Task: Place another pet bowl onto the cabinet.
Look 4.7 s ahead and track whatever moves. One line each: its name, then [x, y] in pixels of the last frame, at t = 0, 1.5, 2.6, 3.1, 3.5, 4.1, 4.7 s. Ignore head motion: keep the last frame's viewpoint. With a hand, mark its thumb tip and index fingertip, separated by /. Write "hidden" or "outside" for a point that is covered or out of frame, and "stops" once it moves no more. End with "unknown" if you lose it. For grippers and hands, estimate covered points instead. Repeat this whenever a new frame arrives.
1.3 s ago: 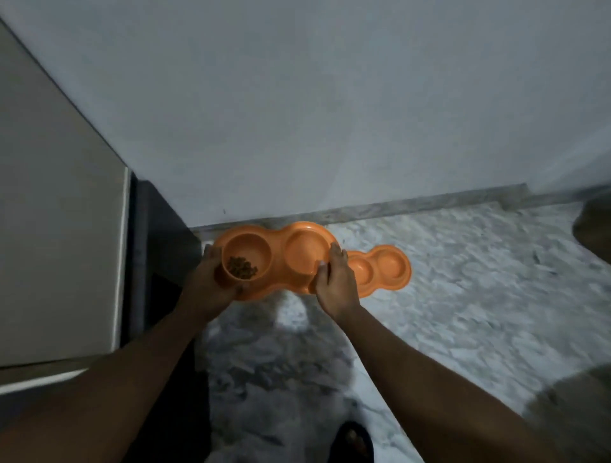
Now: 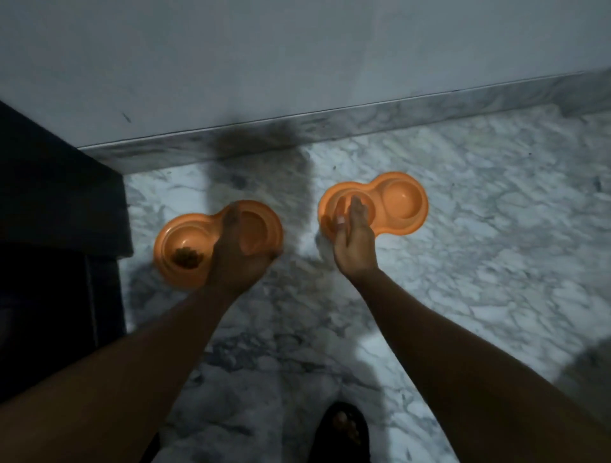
orange double pet bowl: [374, 206] [518, 125] hidden hidden hidden hidden hidden
left hand: [276, 251]/[230, 209] [497, 197]/[425, 110] unknown
right hand: [341, 219]/[353, 201] outside unknown

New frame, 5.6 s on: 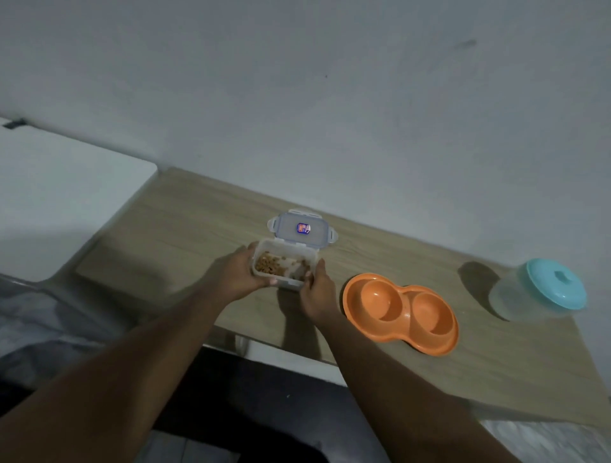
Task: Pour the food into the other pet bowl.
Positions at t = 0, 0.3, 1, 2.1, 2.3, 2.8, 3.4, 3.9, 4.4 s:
clear plastic food box: [284, 263] [284, 264] [375, 255] [391, 293] [390, 295] [388, 295] [392, 293] [401, 289] [392, 277]
left hand: [282, 283]/[267, 245] [274, 289]/[267, 257] [369, 287]/[367, 247] [376, 342]/[368, 293] [374, 340]/[365, 292] [372, 339]/[360, 288] [374, 340]/[369, 294] [377, 341]/[373, 291] [400, 305]/[373, 244]
right hand: [309, 278]/[311, 264] [311, 278]/[320, 261] [421, 259]/[419, 258] [424, 308]/[427, 286] [421, 315]/[425, 292] [418, 321]/[422, 297] [425, 316]/[432, 294] [449, 306]/[452, 290] [449, 289]/[446, 275]

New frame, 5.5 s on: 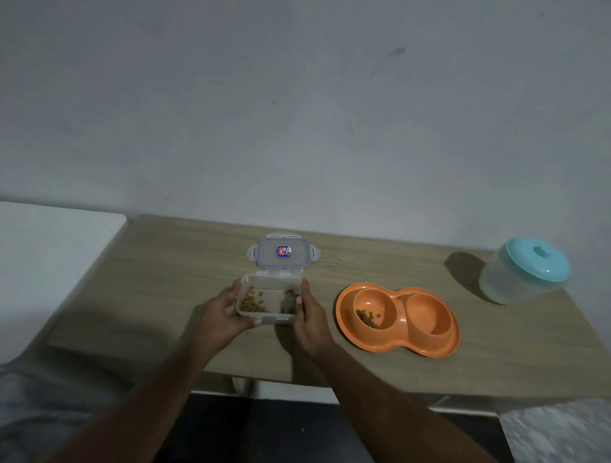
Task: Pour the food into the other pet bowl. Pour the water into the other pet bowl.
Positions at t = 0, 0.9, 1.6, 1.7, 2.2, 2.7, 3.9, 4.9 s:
clear plastic food box: [270, 298] [241, 295] stops
clear pitcher with blue lid: [523, 271] [523, 271] [523, 271] [525, 271] [519, 272] [499, 266] [464, 287] [458, 291]
left hand: [262, 326]/[248, 283] [336, 294]/[307, 248] [552, 310]/[496, 261] [545, 304]/[502, 262] [546, 296]/[519, 264] [515, 293]/[504, 261] [413, 325]/[397, 298] [410, 327]/[401, 296]
right hand: [301, 298]/[295, 279] [373, 272]/[386, 253] [572, 303]/[586, 288] [577, 295]/[592, 279] [568, 285]/[571, 266] [558, 284]/[554, 257] [523, 276]/[503, 262] [501, 271]/[479, 261]

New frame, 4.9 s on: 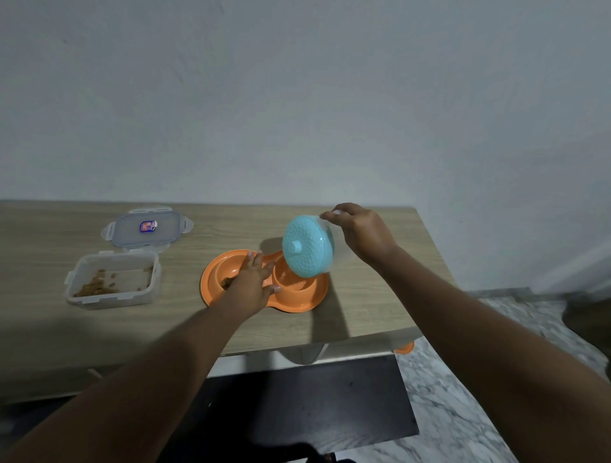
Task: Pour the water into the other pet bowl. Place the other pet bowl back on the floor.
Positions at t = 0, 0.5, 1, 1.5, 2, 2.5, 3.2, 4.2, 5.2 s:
clear pitcher with blue lid: [317, 245] [314, 248] [321, 245] [324, 243] [337, 245] [372, 220] [382, 217] stops
left hand: [278, 286]/[272, 258] [277, 285]/[272, 257] [278, 285]/[271, 258] [278, 285]/[272, 257] [288, 281]/[269, 251] [369, 244]/[339, 202] [388, 233]/[363, 192] [323, 251]/[299, 208] [245, 302]/[228, 271]
right hand: [344, 220]/[326, 213] [344, 224]/[322, 217] [353, 224]/[337, 214] [359, 223]/[345, 213] [379, 238]/[370, 220] [415, 235]/[410, 211] [392, 226]/[410, 205] [364, 246]/[394, 227] [304, 275]/[316, 265]

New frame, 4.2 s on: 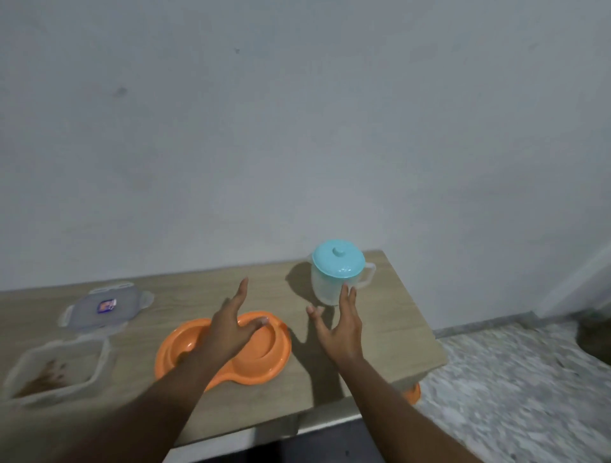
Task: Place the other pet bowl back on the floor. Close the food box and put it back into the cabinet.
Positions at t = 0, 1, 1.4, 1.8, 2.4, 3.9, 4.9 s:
orange double pet bowl: [223, 350] [222, 353] [249, 357] [376, 369] [517, 360] [448, 382] [457, 390]
left hand: [270, 318]/[245, 275] [193, 384]/[180, 349] [224, 384]/[209, 349] [359, 400]/[329, 355] [511, 380]/[461, 338] [438, 397]/[421, 376] [459, 379]/[438, 353]
right hand: [310, 308]/[344, 282] [256, 344]/[272, 329] [291, 353]/[307, 336] [429, 372]/[436, 354] [575, 370]/[569, 356] [468, 386]/[469, 378] [470, 371]/[471, 360]

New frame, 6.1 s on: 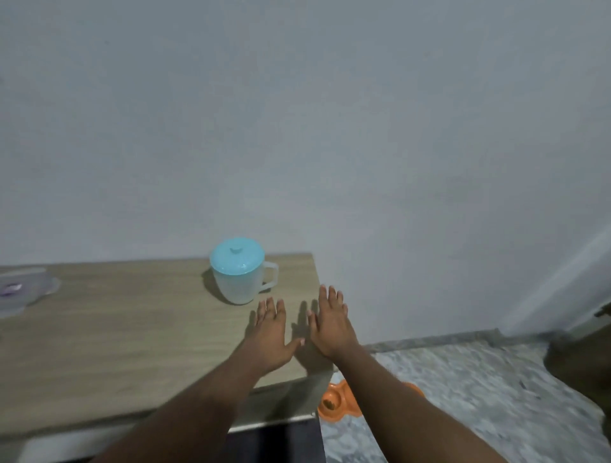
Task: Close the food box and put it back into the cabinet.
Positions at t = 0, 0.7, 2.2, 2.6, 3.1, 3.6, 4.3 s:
clear snap lid with sticker: [14, 289] [14, 289] [10, 289] outside outside outside outside
left hand: [301, 333]/[278, 295] [44, 339]/[25, 301] outside outside outside outside outside
right hand: [311, 309]/[325, 285] [93, 335]/[121, 306] [37, 275]/[50, 286] outside outside outside outside

